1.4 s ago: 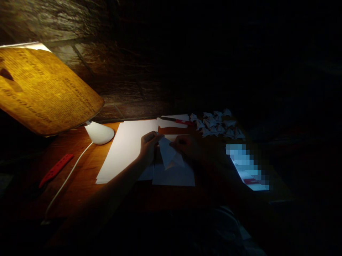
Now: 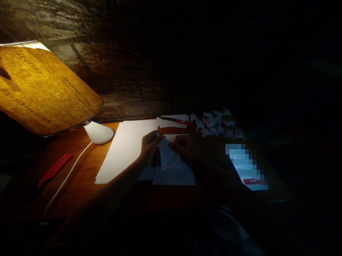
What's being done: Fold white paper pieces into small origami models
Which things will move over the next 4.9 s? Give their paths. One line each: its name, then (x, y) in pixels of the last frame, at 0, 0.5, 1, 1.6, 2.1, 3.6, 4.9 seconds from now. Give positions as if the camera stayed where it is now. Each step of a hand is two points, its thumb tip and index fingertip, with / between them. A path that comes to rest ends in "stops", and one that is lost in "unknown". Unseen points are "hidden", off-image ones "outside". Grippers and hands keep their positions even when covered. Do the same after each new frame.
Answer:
partly folded white origami paper: (167, 153) (170, 157) (171, 157) (171, 155) (170, 154) (166, 149) (164, 146)
left hand: (165, 136)/(162, 140) (170, 140)/(166, 144) (170, 142)/(167, 144) (166, 135)/(162, 140) (164, 133)/(161, 139) (157, 132)/(152, 137) (168, 140)/(164, 141)
right hand: (167, 144)/(177, 149) (171, 144)/(174, 147) (172, 144)/(174, 147) (172, 143)/(175, 146) (171, 143)/(174, 146) (173, 142)/(176, 145) (175, 140)/(178, 143)

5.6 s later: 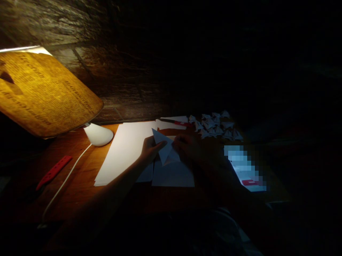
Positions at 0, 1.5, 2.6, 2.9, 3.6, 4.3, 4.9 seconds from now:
partly folded white origami paper: (164, 147) (164, 154) (167, 153) (167, 154) (168, 152) (166, 145) (167, 150)
left hand: (168, 142)/(164, 143) (170, 145)/(166, 147) (158, 133)/(155, 138) (169, 144)/(166, 146) (159, 135)/(154, 140) (161, 136)/(166, 132) (163, 137)/(166, 137)
right hand: (174, 141)/(177, 144) (170, 148)/(173, 149) (170, 145)/(175, 148) (171, 146)/(173, 149) (171, 143)/(176, 146) (172, 141)/(177, 144) (167, 149)/(173, 144)

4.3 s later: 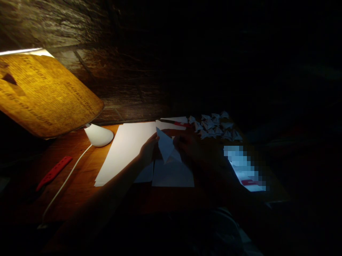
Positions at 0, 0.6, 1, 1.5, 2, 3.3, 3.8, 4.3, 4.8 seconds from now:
partly folded white origami paper: (166, 146) (167, 150) (168, 154) (172, 154) (172, 156) (175, 156) (169, 153) (172, 147) (173, 146)
left hand: (161, 136)/(166, 132) (163, 137)/(166, 138) (169, 143)/(169, 143) (166, 139)/(174, 135) (173, 150)/(174, 136) (170, 150)/(177, 141) (172, 144)/(168, 139) (168, 139)/(168, 144) (168, 141)/(163, 146)
right hand: (172, 141)/(177, 145) (167, 150)/(172, 145) (173, 139)/(177, 144) (174, 136)/(180, 140) (172, 136)/(178, 140) (179, 137)/(179, 134) (171, 140)/(174, 141) (174, 138)/(180, 141) (176, 136)/(181, 141)

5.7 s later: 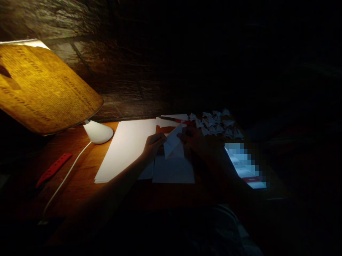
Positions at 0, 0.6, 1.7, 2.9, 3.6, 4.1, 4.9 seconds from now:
partly folded white origami paper: (173, 144) (167, 157) (166, 157) (168, 150) (169, 150) (171, 158) (172, 160)
left hand: (168, 138)/(163, 144) (171, 139)/(166, 144) (169, 137)/(163, 144) (170, 137)/(163, 145) (169, 137)/(163, 145) (173, 143)/(167, 150) (174, 145)/(167, 152)
right hand: (176, 134)/(182, 138) (171, 148)/(174, 149) (168, 151)/(172, 151) (176, 135)/(175, 145) (173, 142)/(177, 146) (172, 138)/(177, 143) (173, 136)/(180, 142)

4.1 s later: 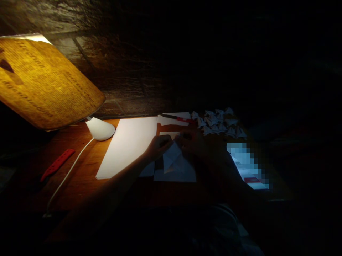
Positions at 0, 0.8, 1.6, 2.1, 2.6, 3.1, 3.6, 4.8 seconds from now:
right hand: (173, 136)/(179, 141) (174, 134)/(181, 141) (178, 131)/(183, 138) (181, 128)/(183, 137) (180, 135)/(182, 138) (174, 139)/(178, 143) (171, 140)/(179, 145) (171, 140)/(180, 145)

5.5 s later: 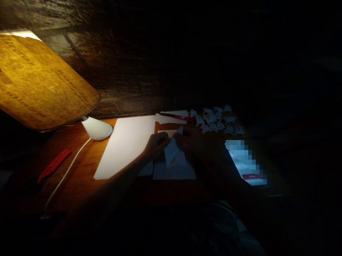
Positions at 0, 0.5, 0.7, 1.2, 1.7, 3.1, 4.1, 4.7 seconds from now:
partly folded white origami paper: (174, 149) (176, 145) (176, 145) (170, 141) (171, 141) (173, 149) (174, 149) (176, 150)
left hand: (173, 139)/(165, 146) (172, 138)/(164, 144) (171, 138)/(163, 144) (169, 135)/(161, 141) (166, 137)/(161, 142) (170, 142)/(166, 146) stops
right hand: (173, 133)/(180, 138) (176, 129)/(182, 133) (175, 129)/(181, 134) (171, 136)/(178, 140) (173, 134)/(180, 139) (171, 139)/(174, 140) (178, 128)/(179, 132) (174, 134)/(179, 134)

